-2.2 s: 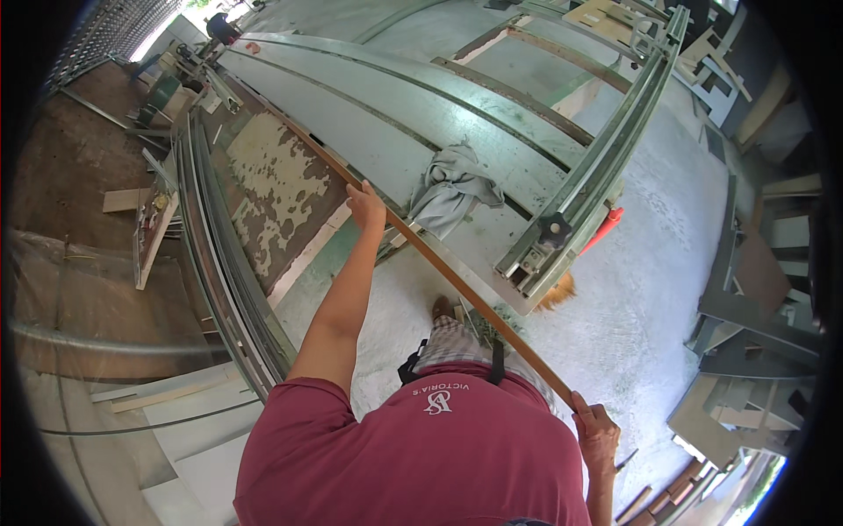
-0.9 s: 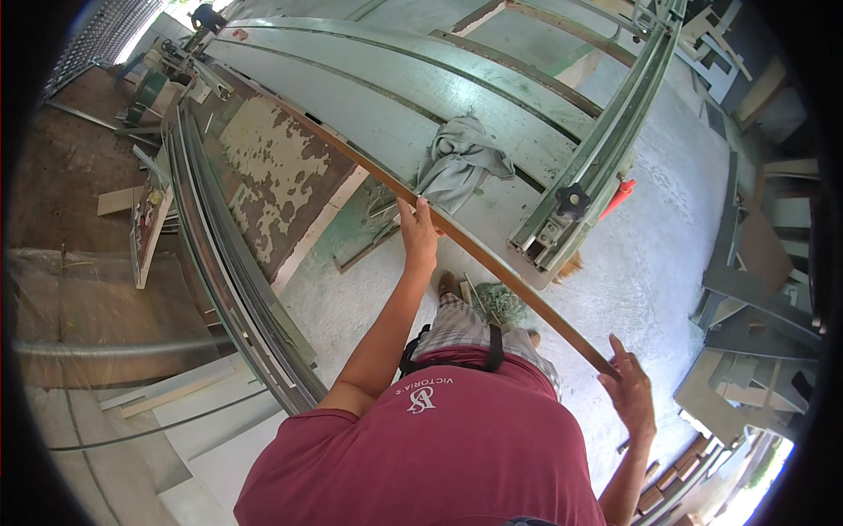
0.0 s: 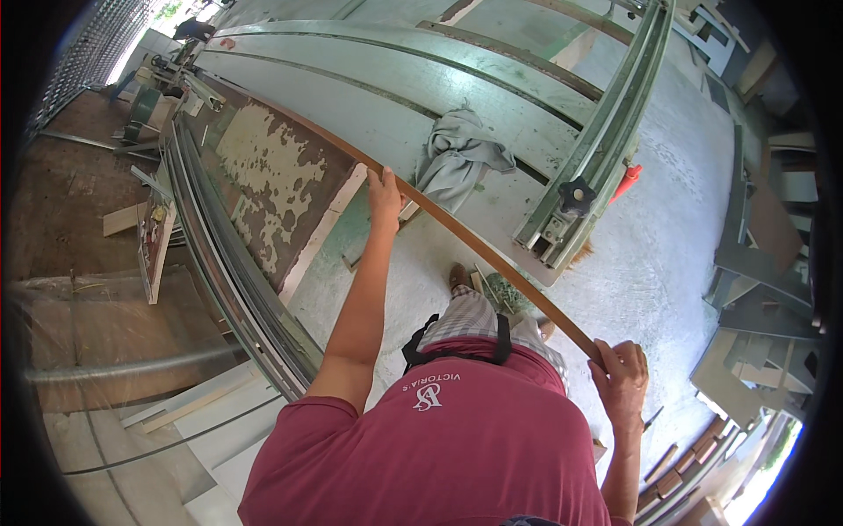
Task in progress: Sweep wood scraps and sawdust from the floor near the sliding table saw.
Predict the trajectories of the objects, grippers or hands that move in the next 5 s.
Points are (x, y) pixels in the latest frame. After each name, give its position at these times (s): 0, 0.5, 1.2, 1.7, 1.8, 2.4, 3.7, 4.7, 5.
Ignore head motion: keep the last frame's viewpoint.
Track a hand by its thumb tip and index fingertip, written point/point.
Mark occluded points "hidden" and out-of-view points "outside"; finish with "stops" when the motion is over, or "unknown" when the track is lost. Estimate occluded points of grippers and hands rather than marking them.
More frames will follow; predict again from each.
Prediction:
long brown wooden strip: (406, 189) (364, 166) (344, 142) (316, 122) (313, 122) (290, 124) (425, 257) (520, 427) (526, 396)
left hand: (387, 170)/(383, 167) (337, 139)/(328, 143) (319, 121)/(310, 128) (311, 115)/(301, 121) (307, 114)/(298, 121) (280, 111)/(278, 122) (518, 339)/(508, 322) (622, 498)/(622, 486) (659, 503)/(664, 496)
right hand: (595, 366)/(601, 344) (518, 304)/(523, 286) (468, 237)/(472, 223) (439, 207)/(442, 192) (432, 205)/(434, 190) (363, 186)/(370, 174) (599, 384)/(605, 363) (520, 392)/(507, 353) (523, 387)/(510, 357)

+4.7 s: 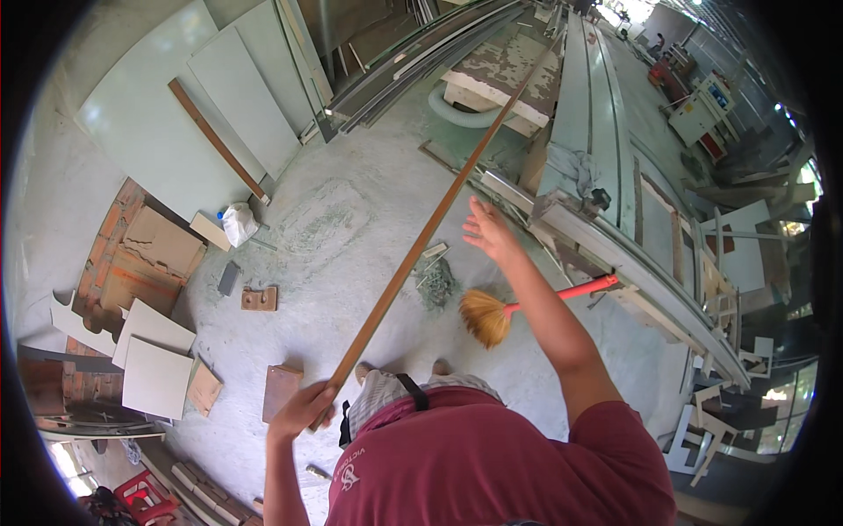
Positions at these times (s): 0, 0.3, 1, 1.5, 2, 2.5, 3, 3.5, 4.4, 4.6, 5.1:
long brown wooden strip: (448, 201) (464, 210) (461, 254) (474, 260) (488, 260) (487, 260) (472, 319) (475, 316) (464, 390) (458, 398) (485, 373)
left hand: (332, 391)/(340, 392) (301, 481)/(306, 487) outside/(284, 525) outside outside outside (331, 521)/(351, 524) (372, 508)/(373, 507) (394, 512)/(393, 519) (395, 512)/(388, 515) (404, 503)/(392, 503)
right hand: (472, 200)/(478, 203) (473, 203)/(463, 217) (461, 256)/(451, 262) (473, 257)/(465, 264) (487, 258)/(480, 266) (488, 244)/(481, 252) (515, 211)/(507, 218) (529, 203)/(521, 215) (445, 474)/(411, 464) (430, 487)/(403, 472) (398, 518)/(406, 500)

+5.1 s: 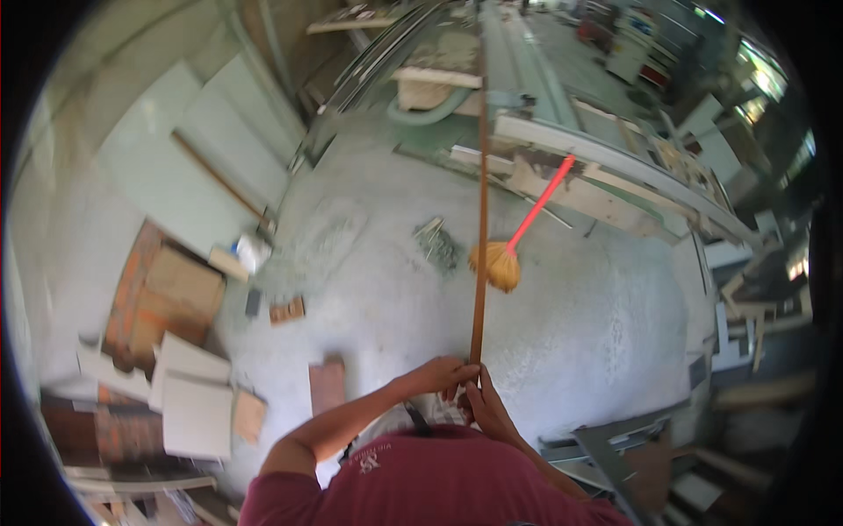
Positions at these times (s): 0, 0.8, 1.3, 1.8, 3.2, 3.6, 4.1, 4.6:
long brown wooden strip: (483, 191) (487, 165) (486, 138) (463, 119) (479, 66) (478, 57) (479, 51) (480, 45)
left hand: (471, 368)/(461, 384) (482, 199)/(477, 191) (481, 158)/(480, 155) (466, 122)/(466, 127) (475, 81)/(475, 85) (475, 70)/(473, 71) (476, 64)/(475, 65) (479, 57)/(477, 58)
right hand: (470, 384)/(473, 369) (472, 329)/(478, 314) (470, 256)/(477, 247) (446, 188)/(454, 185) (462, 113)/(473, 113) (466, 95)/(476, 93) (469, 80)/(477, 81) (472, 70)/(480, 74)

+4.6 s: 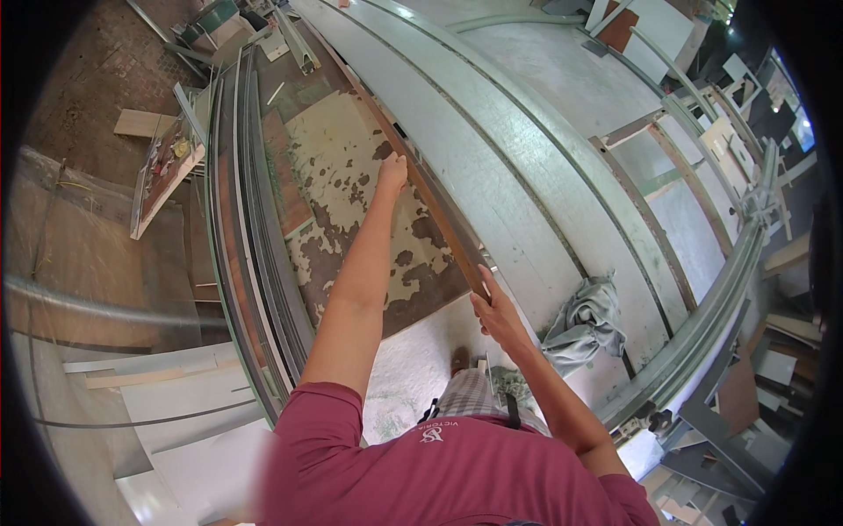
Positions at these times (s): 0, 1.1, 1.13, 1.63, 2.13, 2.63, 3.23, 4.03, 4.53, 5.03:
long brown wooden strip: (400, 150) (471, 383) (473, 397) (429, 498) outside outside (325, 520) (319, 497) outside outside
left hand: (402, 159)/(393, 154) (451, 311)/(458, 326) (455, 325)/(460, 339) (416, 429)/(419, 430) (363, 477)/(372, 480) outside outside (367, 522)/(348, 510) outside (486, 502)/(477, 501)
right hand: (473, 298)/(480, 273) (533, 493)/(531, 475) (534, 501)/(532, 484) outside outside outside outside/(514, 524) outside/(545, 525) (560, 520)/(559, 512) (622, 427)/(629, 417)

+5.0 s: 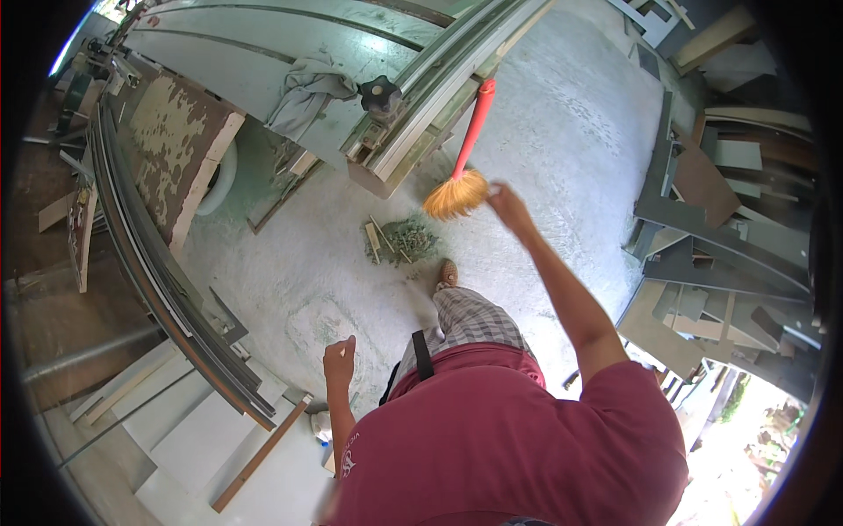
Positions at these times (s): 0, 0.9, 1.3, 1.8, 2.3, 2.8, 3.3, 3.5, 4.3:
straw broom with red handle: (468, 147) (471, 250) (481, 288) (397, 430) (405, 408) (404, 421) (423, 345) (429, 348) (425, 385)
left hand: (352, 338)/(352, 343) (405, 400)/(405, 399) (461, 460)/(466, 457) (472, 460)/(475, 455) (504, 465)/(508, 459) (475, 472)/(478, 466) (490, 459)/(494, 453) (479, 467)/(483, 461) (490, 507)/(494, 502)
right hand: (483, 194)/(492, 184) (499, 290)/(491, 293) (552, 355)/(555, 346) (442, 440)/(432, 433) (443, 423)/(432, 419) (431, 427)/(429, 424) (482, 356)/(471, 349) (480, 368)/(476, 357) (465, 426)/(467, 419)

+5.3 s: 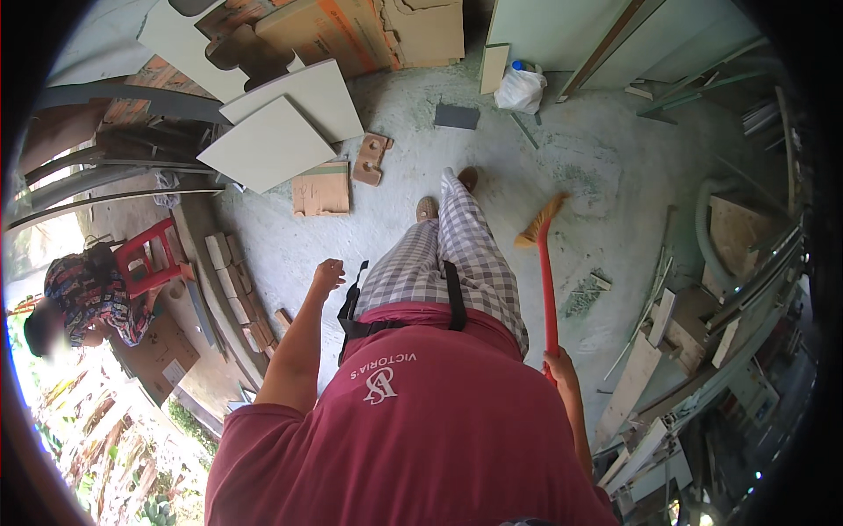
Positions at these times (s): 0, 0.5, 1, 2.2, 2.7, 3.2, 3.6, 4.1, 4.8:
straw broom with red handle: (545, 270) (450, 187) (499, 247) (538, 266) (545, 236) (557, 250) (528, 200) (493, 177) (503, 181)
left hand: (341, 262)/(341, 263) (358, 235)/(359, 238) (374, 248)/(375, 251) (387, 200)/(387, 202) (391, 215)/(391, 218) (382, 218)/(382, 220) (385, 223)/(384, 225) (376, 235)/(377, 233) (374, 221)/(371, 220)
right hand: (545, 352)/(546, 349) (497, 269)/(490, 262) (533, 346)/(527, 334) (549, 334)/(544, 339) (560, 311)/(557, 315) (578, 311)/(577, 315) (578, 294)/(573, 286) (536, 242)/(530, 234) (546, 247)/(540, 238)

